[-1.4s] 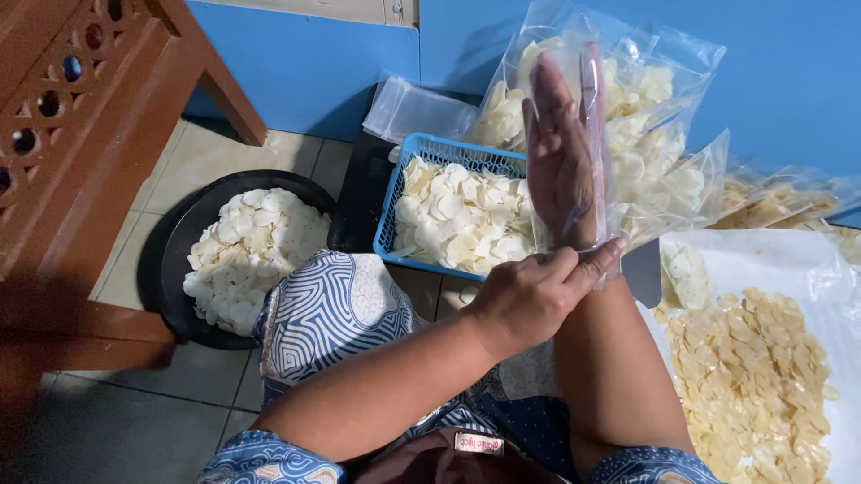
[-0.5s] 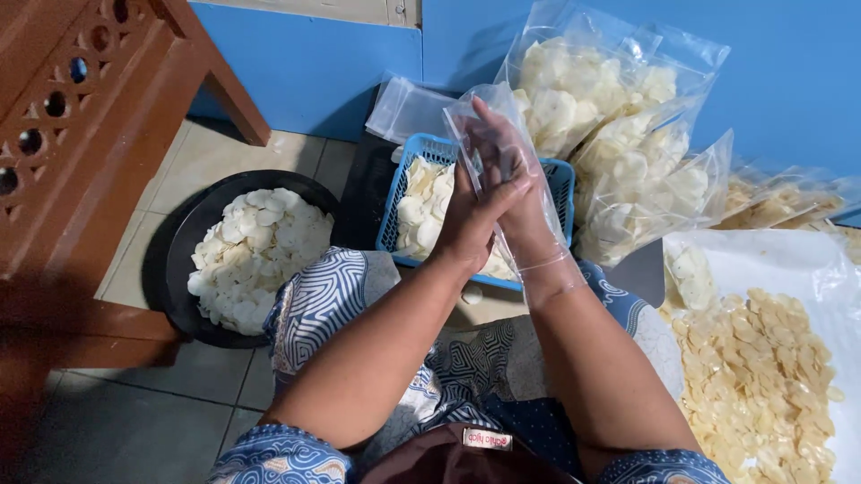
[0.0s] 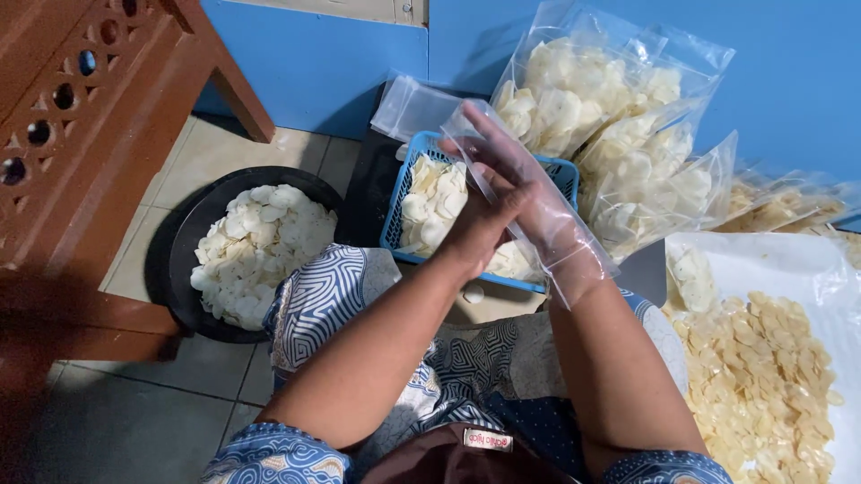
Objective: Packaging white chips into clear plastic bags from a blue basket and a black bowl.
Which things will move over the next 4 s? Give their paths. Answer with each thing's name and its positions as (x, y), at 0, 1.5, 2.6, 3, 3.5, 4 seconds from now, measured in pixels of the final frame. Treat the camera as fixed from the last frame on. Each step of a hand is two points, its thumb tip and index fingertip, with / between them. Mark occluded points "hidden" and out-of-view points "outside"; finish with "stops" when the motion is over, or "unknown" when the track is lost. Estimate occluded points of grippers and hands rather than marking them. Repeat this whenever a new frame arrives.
clear plastic bag: (527, 202) (463, 164) (535, 177) (528, 179) (534, 185) (510, 202)
left hand: (532, 188)/(515, 159) (467, 125)/(387, 132) (573, 224)/(499, 166) (542, 216)/(535, 177) (544, 220)/(527, 192) (456, 125)/(462, 105)
right hand: (475, 166)/(470, 101) (465, 219)/(439, 187) (520, 124)/(504, 105) (499, 152)/(493, 89) (502, 156)/(497, 89) (473, 176)/(459, 109)

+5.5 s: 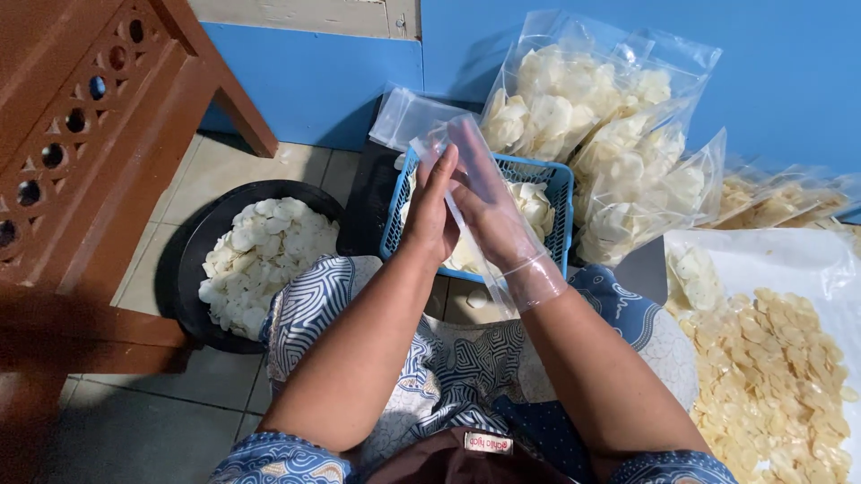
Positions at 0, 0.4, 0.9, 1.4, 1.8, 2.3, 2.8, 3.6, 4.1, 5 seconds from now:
clear plastic bag: (484, 208) (487, 210) (413, 167) (476, 135) (479, 190) (443, 147) (443, 158) (420, 148) (459, 159) (447, 155)
left hand: (452, 146)/(446, 141) (453, 146)/(446, 147) (359, 108)/(351, 111) (442, 140)/(318, 97) (479, 234)/(450, 126) (459, 171)/(409, 113) (476, 182)/(407, 108) (462, 161)/(370, 97) (475, 196)/(421, 96) (479, 195)/(410, 106)
right hand: (446, 184)/(463, 120) (445, 196)/(446, 125) (442, 206)/(417, 173) (538, 156)/(527, 149) (510, 190)/(498, 189) (518, 153)/(530, 103) (472, 202)/(471, 145) (515, 215)/(521, 205) (534, 182)/(532, 170) (502, 224)/(497, 213)

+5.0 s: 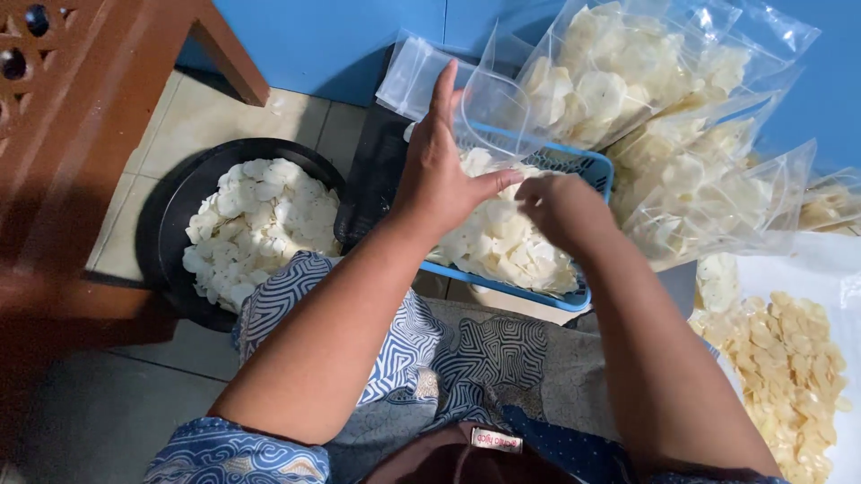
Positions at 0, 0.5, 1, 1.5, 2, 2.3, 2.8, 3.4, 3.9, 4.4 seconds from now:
clear plastic bag: (484, 134) (488, 137) (529, 158) (493, 134) (485, 132) (493, 135) (536, 159) (447, 110) (444, 113) (492, 139)
white chip: hidden hidden hidden hidden hidden (558, 169) (583, 117) hidden hidden hidden
left hand: (513, 184)/(448, 71) (520, 186)/(450, 70) (528, 207)/(495, 98) (516, 169)/(465, 80) (520, 168)/(456, 77) (523, 175)/(462, 83) (528, 209)/(514, 103) (475, 128)/(404, 47) (480, 129)/(411, 55) (503, 173)/(464, 91)
right hand: (528, 213)/(523, 199) (527, 195)/(542, 202) (630, 106)/(624, 112) (537, 194)/(532, 189) (517, 231)/(526, 220) (575, 164)/(577, 163) (604, 113)/(628, 114) (459, 233)/(449, 205) (488, 217)/(489, 216) (577, 141)/(583, 135)

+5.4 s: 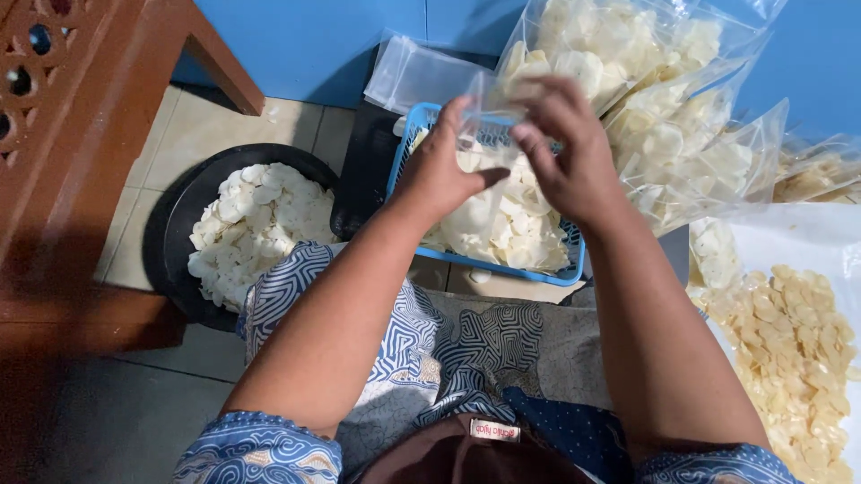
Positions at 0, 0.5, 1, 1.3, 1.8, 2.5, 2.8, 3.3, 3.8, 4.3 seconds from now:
clear plastic bag: (484, 155) (450, 127) (488, 146) (491, 148) (474, 137) (484, 144) (494, 148) (470, 134) (466, 131) (475, 137)
white chip: hidden hidden (558, 84) (531, 96) hidden hidden hidden hidden hidden hidden
white chip: hidden hidden hidden hidden hidden (564, 89) (509, 113) hidden hidden hidden
left hand: (506, 175)/(467, 95) (470, 152)/(425, 73) (485, 181)/(466, 89) (485, 179)/(462, 87) (481, 168)/(447, 75) (484, 177)/(452, 88) (486, 183)/(465, 87) (475, 165)/(442, 74) (476, 162)/(438, 72) (478, 169)/(445, 77)
right hand: (511, 126)/(508, 102) (521, 190)/(525, 192) (579, 85)/(576, 92) (555, 94)/(544, 92) (502, 219)/(513, 189) (587, 93)/(590, 92) (533, 104)/(528, 100) (506, 202)/(500, 186) (502, 215)/(494, 184) (578, 96)/(580, 96)

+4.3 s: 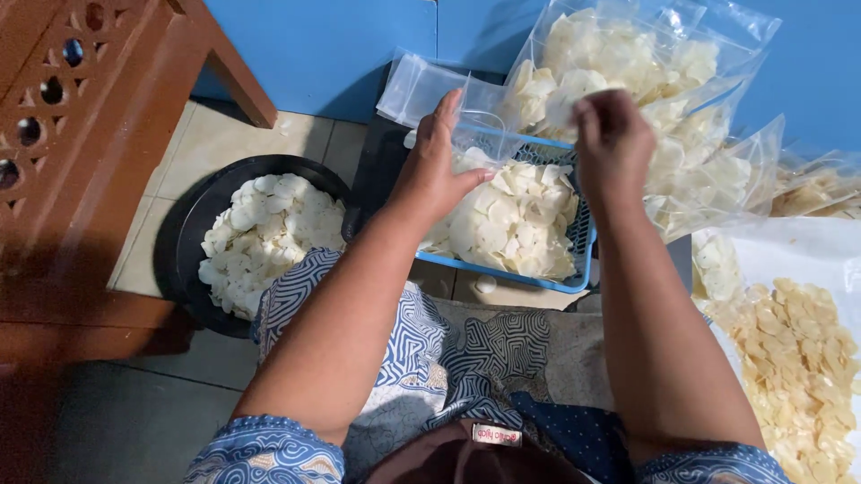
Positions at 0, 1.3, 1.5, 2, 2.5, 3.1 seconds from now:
clear plastic bag: (482, 148) (461, 129) (470, 133) (488, 148) (490, 150) (478, 139)
white chip: hidden hidden hidden (581, 86) (540, 108) hidden
left hand: (484, 179)/(455, 91) (478, 155)/(437, 76) (483, 163)/(445, 80) (488, 176)/(463, 94) (491, 176)/(469, 93) (486, 170)/(455, 86)
right hand: (581, 109)/(582, 110) (536, 214)/(538, 214) (538, 224)/(539, 218) (603, 94)/(606, 99) (562, 115)/(558, 111) (517, 222)/(507, 195)

